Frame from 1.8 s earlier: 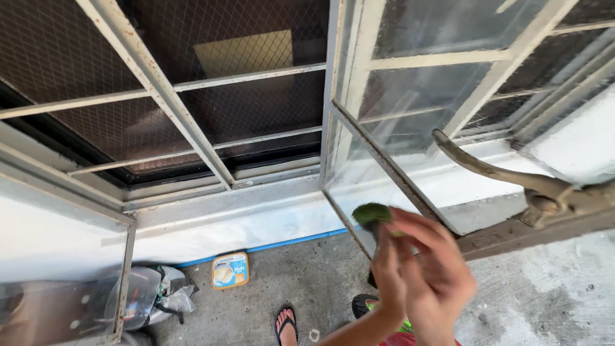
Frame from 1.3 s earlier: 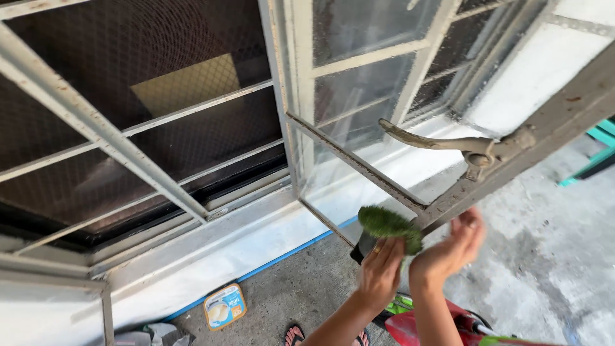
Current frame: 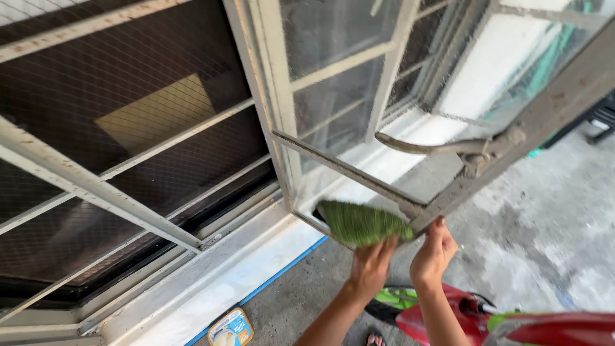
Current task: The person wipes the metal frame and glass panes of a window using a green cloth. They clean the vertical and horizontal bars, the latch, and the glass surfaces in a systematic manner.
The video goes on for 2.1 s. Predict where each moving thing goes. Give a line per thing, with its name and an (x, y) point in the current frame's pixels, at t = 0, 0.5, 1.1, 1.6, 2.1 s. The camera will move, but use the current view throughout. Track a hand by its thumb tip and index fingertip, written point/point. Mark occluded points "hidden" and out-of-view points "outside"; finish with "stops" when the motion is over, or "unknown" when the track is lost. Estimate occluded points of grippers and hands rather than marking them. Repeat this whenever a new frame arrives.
green and grey cleaning cloth: (363, 223) (354, 224) (308, 206) (279, 91) (339, 123)
metal-framed glass window sash: (356, 168) (354, 169) (353, 162) (370, 165) (389, 147)
left hand: (387, 250)/(396, 232) (372, 233)/(378, 224) (304, 200)/(300, 183) (259, 65)/(210, 26) (346, 129)/(319, 90)
right hand: (442, 219)/(422, 230) (436, 225)/(419, 228) (432, 209)/(409, 217) (431, 217)/(400, 216) (434, 216)/(406, 212)

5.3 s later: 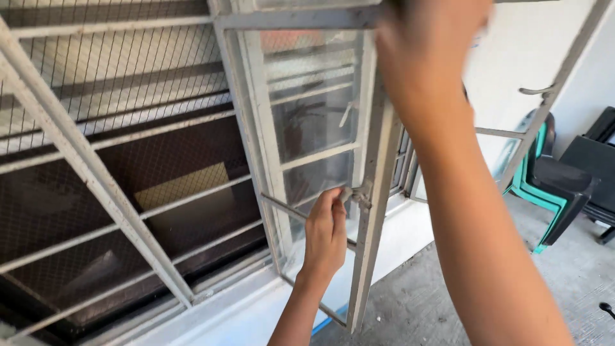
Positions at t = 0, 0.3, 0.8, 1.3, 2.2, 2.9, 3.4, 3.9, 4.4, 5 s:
green and grey cleaning cloth: (396, 8) (380, 187) (351, 303) outside (381, 254) (312, 315) (305, 247) (354, 251) (350, 328) (291, 304)
metal-framed glass window sash: (312, 192) (310, 196) (303, 199) (305, 220) (305, 220) (337, 232) (336, 230) (354, 214) (368, 229) (361, 235)
left hand: (337, 201)/(342, 189) (339, 197)/(344, 183) (335, 204)/(336, 189) (283, 252)/(273, 237) (266, 297)/(259, 285) outside outside/(220, 345) outside outside/(223, 345) (228, 330)/(225, 321)
right hand: (399, 10)/(404, 7) (388, 196)/(397, 166) (352, 311)/(356, 289) outside (370, 278)/(374, 265) (308, 331)/(292, 311) (296, 258)/(281, 242) (357, 277)/(347, 256) outside/(351, 335) (287, 318)/(279, 309)

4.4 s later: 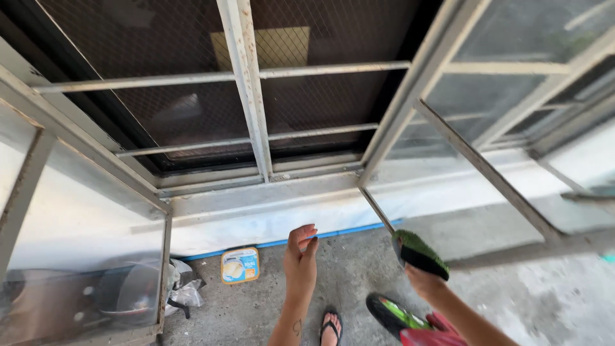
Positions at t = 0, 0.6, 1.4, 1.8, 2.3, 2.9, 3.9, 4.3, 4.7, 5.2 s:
green and grey cleaning cloth: (419, 254) (363, 210) (308, 218) (357, 176) (362, 166) (352, 160) (301, 182) (327, 170) (263, 219) (294, 174)
metal-framed glass window sash: (485, 169) (371, 175) stops
left hand: (313, 240)/(311, 228) (315, 216)/(313, 208) (262, 161)/(240, 140) (259, 166)/(250, 138) (269, 160)/(260, 137) (261, 166)/(247, 138) (257, 169)/(242, 137) (251, 170)/(246, 136) (232, 170)/(232, 137) (212, 180)/(194, 143)
right hand: (420, 274)/(417, 260) (357, 220)/(350, 210) (313, 215)/(311, 205) (327, 173)/(337, 163) (356, 168)/(376, 167) (349, 170)/(360, 162) (280, 193)/(277, 182) (325, 180)/(324, 172) (276, 213)/(267, 209) (280, 181)/(277, 174)

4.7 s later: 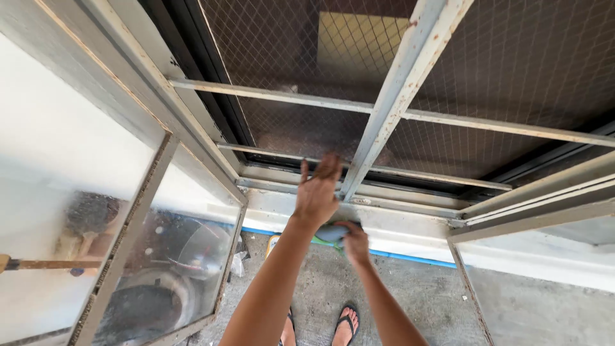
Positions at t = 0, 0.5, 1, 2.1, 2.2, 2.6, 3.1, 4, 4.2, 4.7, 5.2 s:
green and grey cleaning cloth: (332, 234) (377, 196) (422, 203) (326, 201) (326, 185) (282, 168) (259, 169) (284, 193) (272, 188) (369, 216) (312, 240)
left hand: (326, 190)/(337, 155) (302, 194)/(296, 150) (302, 201)/(298, 151) (297, 187)/(300, 150) (302, 185)/(300, 150) (294, 182)/(296, 147) (303, 194)/(295, 153) (302, 186)/(301, 150) (302, 183)/(301, 149) (299, 183)/(307, 150) (301, 188)/(305, 150)
right hand: (347, 233)/(338, 225) (360, 199)/(358, 190) (404, 208)/(403, 190) (323, 207)/(325, 208) (318, 193)/(325, 186) (273, 192)/(273, 179) (266, 183)/(264, 177) (286, 218)/(277, 203) (262, 202)/(249, 188) (372, 236)/(355, 218) (281, 231)/(284, 218)

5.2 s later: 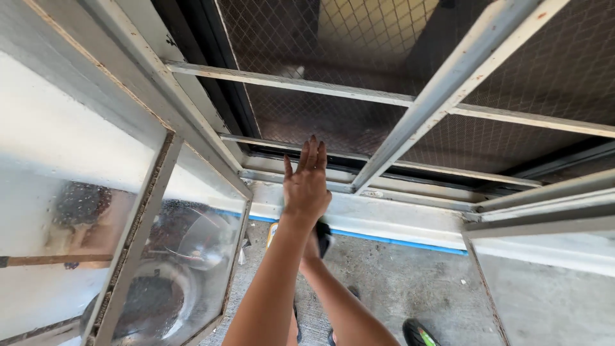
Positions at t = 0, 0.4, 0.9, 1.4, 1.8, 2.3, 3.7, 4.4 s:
green and grey cleaning cloth: (322, 235) (393, 234) (360, 236) (328, 266) (349, 276) (365, 280) (357, 207) (343, 209)
left hand: (316, 184)/(322, 143) (311, 209)/(311, 173) (303, 261)/(288, 228) (293, 254)/(279, 243) (317, 243)/(325, 245) (354, 256)/(344, 267) (291, 246)/(284, 241) (283, 248)/(276, 243)
right hand: (289, 226)/(292, 212) (386, 247)/(373, 238) (351, 249)/(360, 227) (335, 266)/(333, 251) (378, 267)/(363, 257) (376, 271)/(378, 268) (338, 224)/(338, 213) (342, 234)/(330, 223)

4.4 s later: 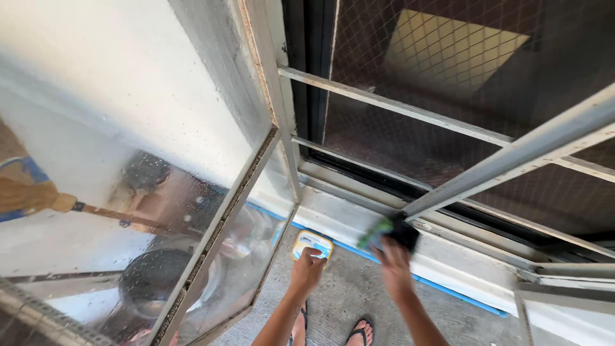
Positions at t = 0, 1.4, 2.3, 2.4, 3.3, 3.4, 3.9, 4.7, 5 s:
green and grey cleaning cloth: (390, 234) (452, 298) (397, 315) (376, 314) (206, 310) (244, 206) (193, 314) (291, 192) (279, 262)
metal-framed glass window sash: (216, 229) (216, 229) (216, 229) (216, 229) (158, 262) (149, 278) (152, 259) (131, 315) (121, 312)
left hand: (323, 259)/(316, 252) (339, 282)/(328, 272) (387, 291)/(390, 294) (344, 327)/(333, 316) outside outside outside outside outside
right hand: (384, 259)/(374, 245) (456, 305)/(457, 284) (404, 314)/(400, 287) (391, 310)/(380, 287) (220, 300)/(225, 284) (251, 217)/(261, 199) (206, 309)/(209, 293) (300, 188)/(309, 172) (280, 263)/(278, 260)

